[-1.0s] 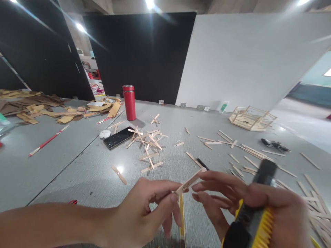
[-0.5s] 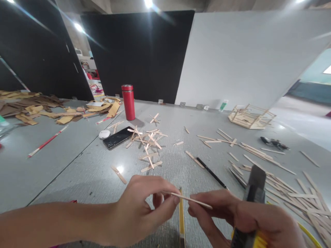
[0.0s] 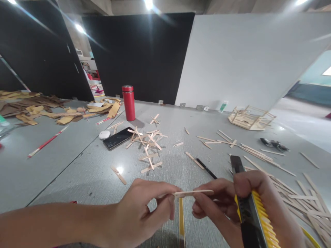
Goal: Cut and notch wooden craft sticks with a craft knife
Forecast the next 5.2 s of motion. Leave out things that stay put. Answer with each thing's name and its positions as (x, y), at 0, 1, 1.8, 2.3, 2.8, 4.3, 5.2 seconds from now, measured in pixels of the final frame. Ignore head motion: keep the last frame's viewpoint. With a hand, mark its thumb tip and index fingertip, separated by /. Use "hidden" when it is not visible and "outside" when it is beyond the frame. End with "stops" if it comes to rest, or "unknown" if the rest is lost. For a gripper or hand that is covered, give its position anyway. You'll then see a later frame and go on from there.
yellow and black craft knife: hidden (221, 185) (203, 181) (202, 180) (200, 175) (204, 184) (203, 186)
wooden craft stick: (192, 193) (166, 195) (164, 189) stops
left hand: (174, 198)/(183, 211) (164, 182)/(160, 186) (144, 203)/(163, 201) (142, 204)/(170, 198) (153, 198)/(171, 198) (156, 207)/(170, 201) (156, 207)/(169, 202)

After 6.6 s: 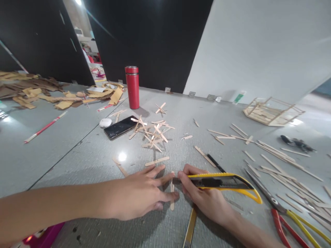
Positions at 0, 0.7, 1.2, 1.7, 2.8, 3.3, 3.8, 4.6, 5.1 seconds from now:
yellow and black craft knife: (217, 182) (219, 189) (220, 193) (220, 198) (222, 201) (222, 185) (219, 181) (214, 175) (219, 200)
wooden craft stick: (172, 190) (172, 190) (174, 188) (175, 188) (175, 188) (175, 186) (175, 187) (174, 186) (167, 197)
left hand: (162, 204)/(179, 201) (160, 204)/(178, 202) (169, 207)/(186, 195) (169, 211)/(189, 198) (164, 206)/(184, 199) (164, 204)/(183, 196) (164, 204)/(182, 196) (162, 201)/(182, 201) (154, 193)/(169, 191)
right hand: (179, 173)/(186, 188) (177, 178)/(179, 181) unknown

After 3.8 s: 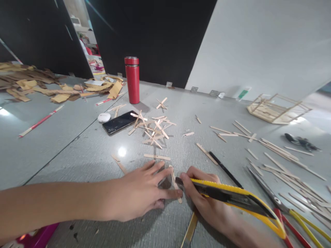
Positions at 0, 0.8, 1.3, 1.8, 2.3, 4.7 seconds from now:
yellow and black craft knife: (222, 180) (217, 173) (223, 200) (242, 207) (228, 194) hidden
wooden craft stick: (175, 185) (175, 184) (167, 195) (176, 159) (165, 177) (177, 189)
left hand: (164, 202)/(183, 194) (163, 199)/(183, 199) (154, 191)/(170, 189) (172, 163)/(170, 168) (167, 191)/(153, 203) (170, 215)/(188, 204)

